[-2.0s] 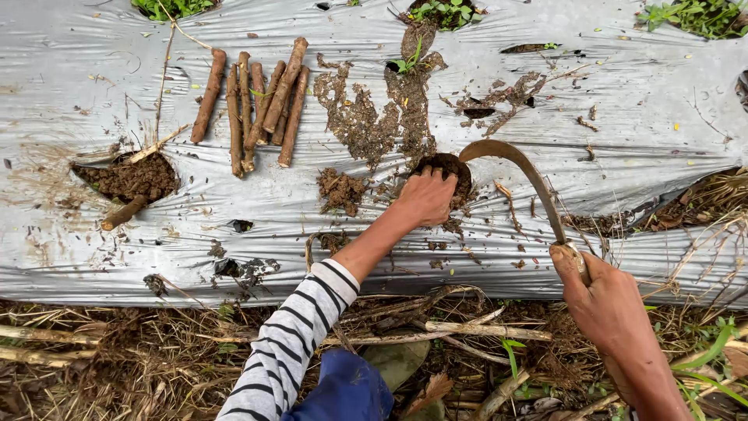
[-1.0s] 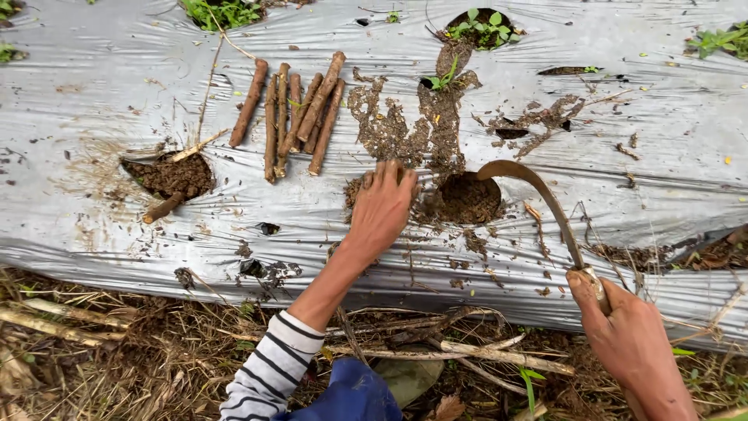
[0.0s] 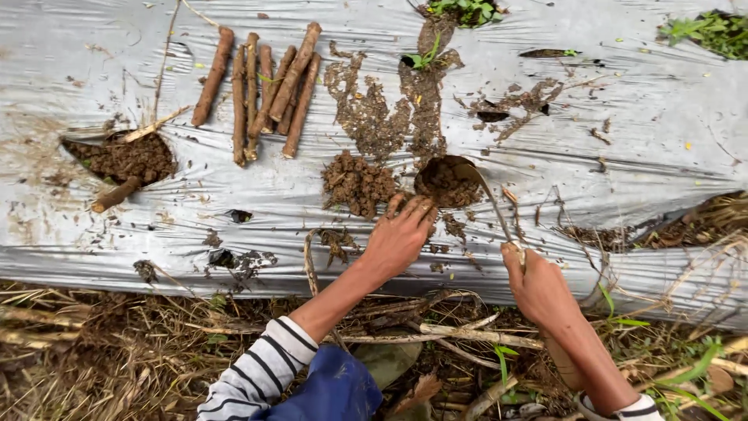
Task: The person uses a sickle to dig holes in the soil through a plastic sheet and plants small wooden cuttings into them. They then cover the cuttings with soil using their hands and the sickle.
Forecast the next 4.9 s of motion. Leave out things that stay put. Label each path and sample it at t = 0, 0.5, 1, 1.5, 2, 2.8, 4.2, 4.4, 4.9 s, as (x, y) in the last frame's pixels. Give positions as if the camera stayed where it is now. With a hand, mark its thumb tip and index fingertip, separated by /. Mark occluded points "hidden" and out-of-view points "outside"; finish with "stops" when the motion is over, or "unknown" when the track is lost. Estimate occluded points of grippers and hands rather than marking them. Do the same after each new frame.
curved sickle with wooden handle: (505, 227) (546, 242) (520, 244) (545, 251) (522, 254) (482, 230) (452, 241) (480, 252) (466, 233)
left hand: (419, 230)/(432, 210) (421, 232)/(433, 213) (424, 235)/(435, 216) (431, 237)/(434, 219) (422, 235)/(430, 220) (407, 263)/(424, 219) (400, 240)/(412, 221) (399, 232)/(411, 216) (402, 224)/(414, 208)
right hand: (502, 252)/(516, 282) (551, 276)/(550, 307) (522, 274)/(526, 312) (547, 285)/(540, 302) (532, 285)/(541, 300) (475, 259)/(501, 276) (439, 259)/(448, 282) (475, 278)/(477, 278) (462, 252)/(449, 279)

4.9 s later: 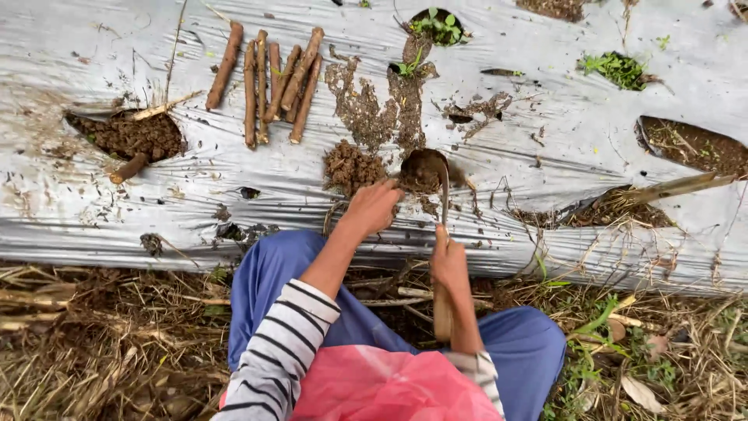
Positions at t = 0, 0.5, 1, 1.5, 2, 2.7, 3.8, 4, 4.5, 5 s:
curved sickle with wooden handle: (444, 215) (467, 225) (436, 218) (441, 216) (455, 222) (456, 224) (470, 230) (457, 223) (468, 224) (488, 222)
right hand: (441, 231)/(428, 254) (461, 244)/(447, 270) (435, 237)/(432, 261) (435, 243)/(430, 256) (451, 245)/(449, 266) (453, 249)/(452, 265) (464, 252)/(451, 271) (450, 241)/(444, 259) (462, 238)/(461, 258) (483, 238)/(495, 258)

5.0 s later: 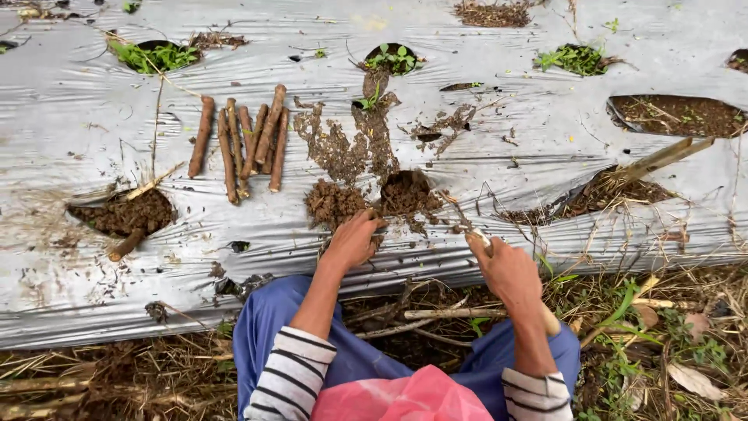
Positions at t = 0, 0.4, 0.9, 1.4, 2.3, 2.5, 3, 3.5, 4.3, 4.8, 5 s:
curved sickle with wooden handle: (470, 228) (426, 232) (439, 240) (417, 247) (444, 253) (431, 253) (462, 236) (470, 233) (474, 219) (468, 219) (467, 220)
left hand: (374, 241)/(381, 220) (369, 241)/(374, 222) (358, 241)/(366, 222) (363, 240)/(364, 222) (351, 246)/(366, 222) (351, 244)/(364, 224) (372, 233)/(381, 205) (353, 239)/(363, 233) (409, 215)/(401, 195) (402, 219)/(401, 202) (405, 219)/(402, 206)
right hand: (467, 245)/(489, 262) (426, 251)/(432, 267) (447, 255)/(453, 275) (417, 260)/(425, 275) (445, 280)/(460, 298) (430, 277)/(445, 302) (464, 258)/(457, 274) (471, 253)/(468, 282) (472, 239)/(466, 264) (464, 235)/(460, 260) (462, 236)/(459, 262)

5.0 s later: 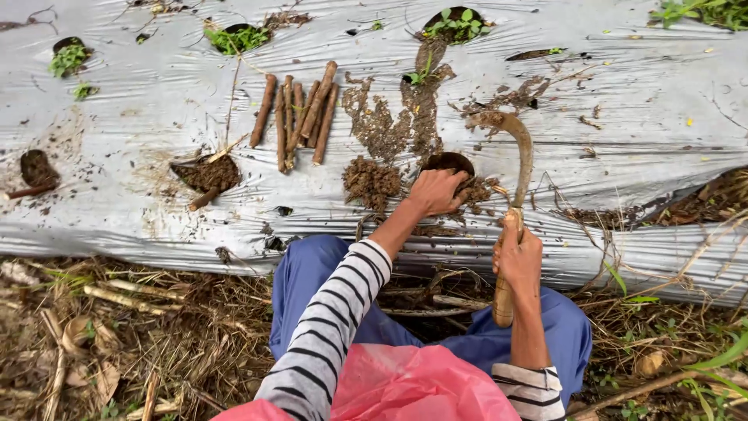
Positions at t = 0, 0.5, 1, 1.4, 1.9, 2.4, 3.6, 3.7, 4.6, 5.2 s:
curved sickle with wooden handle: (519, 198) (518, 197) (511, 194) (515, 199) (514, 197) (513, 199) (504, 197) (501, 197) (506, 196) (495, 194)
left hand: (462, 191)/(463, 177) (431, 169)/(426, 160) (398, 182)/(383, 146) (453, 204)/(454, 173) (455, 184)/(446, 189) (465, 183)/(462, 171) (451, 199)/(450, 193) (450, 201)/(448, 195) (437, 183)/(441, 181) (380, 169)/(380, 148)
right hand: (510, 216)/(501, 245) (509, 214)/(499, 244) (502, 213)/(494, 244) (507, 216)/(495, 247) (506, 215)/(496, 246) (504, 216)/(494, 247) (498, 214)/(490, 244) (497, 214)/(489, 243) (498, 213)/(490, 242) (489, 214)/(483, 243)

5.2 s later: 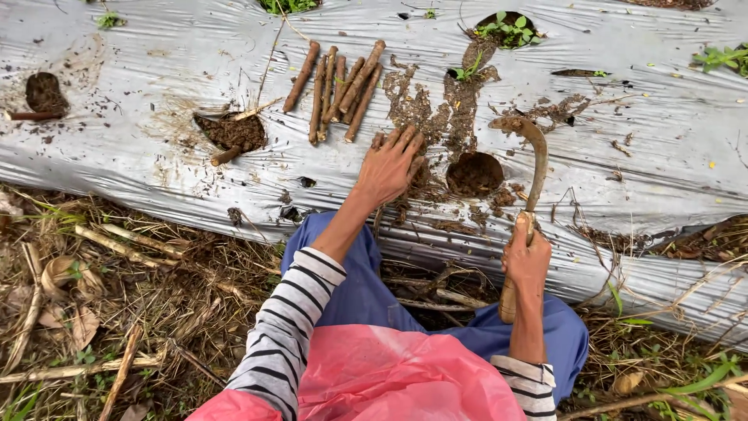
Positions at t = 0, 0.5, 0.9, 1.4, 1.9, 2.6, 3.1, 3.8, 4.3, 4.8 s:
curved sickle with wooden handle: (532, 201) (535, 204) (536, 199) (544, 205) (538, 203) (543, 204) (538, 205) (604, 235) (552, 216) (547, 184)
left hand: (419, 158)/(421, 135) (410, 154)/(426, 142) (402, 163)/(433, 124) (484, 189)/(483, 185) (476, 201)/(468, 198) (469, 202)/(460, 203) (430, 196)/(424, 190) (450, 251)/(457, 238) (445, 222)/(448, 215) (429, 206)/(434, 192)
right hand: (522, 220)/(511, 247) (523, 221)/(513, 248) (526, 217)/(514, 245) (538, 223)/(524, 249) (530, 224)/(518, 246) (538, 218)/(520, 243) (531, 220)/(517, 245) (585, 252)/(559, 279) (541, 235)/(526, 258) (521, 208)/(532, 215)

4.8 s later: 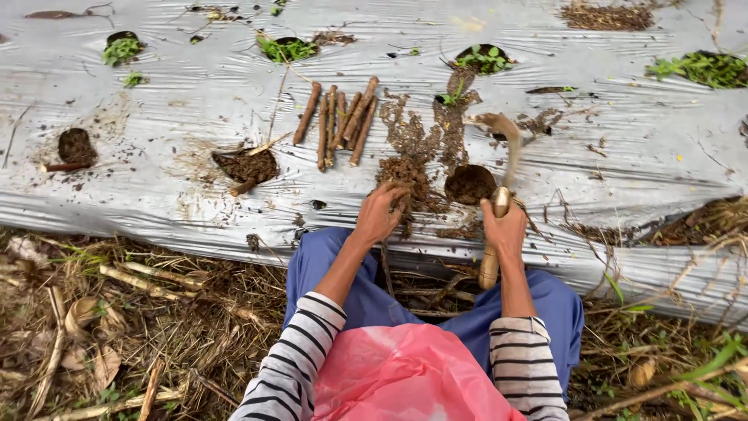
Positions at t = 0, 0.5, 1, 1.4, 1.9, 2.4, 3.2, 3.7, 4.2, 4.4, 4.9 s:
curved sickle with wooden handle: (507, 182) (495, 193) (490, 184) stops
brown wooden cutting: (363, 131) (363, 131) (347, 125) (408, 137) (454, 182) (445, 190) (444, 195) (453, 200) (448, 194) stops
left hand: (401, 202)/(406, 189) (350, 172)/(345, 161) (349, 171)/(346, 170) (388, 182)/(387, 178) (417, 211)/(422, 205) (409, 209)/(418, 207) (408, 218)/(420, 208) (416, 214)/(427, 202) (417, 212)/(430, 209) (408, 184)/(413, 170) (407, 170)/(413, 165)
right hand: (483, 202)/(495, 209) (474, 213)/(492, 203) (420, 191)/(428, 185) (432, 184)/(435, 183) (455, 198)/(461, 199) (444, 201)/(452, 197) (439, 202)/(451, 207) (449, 200)/(457, 200) (468, 199)/(473, 194) (483, 212)/(488, 207) (480, 206)/(488, 211)

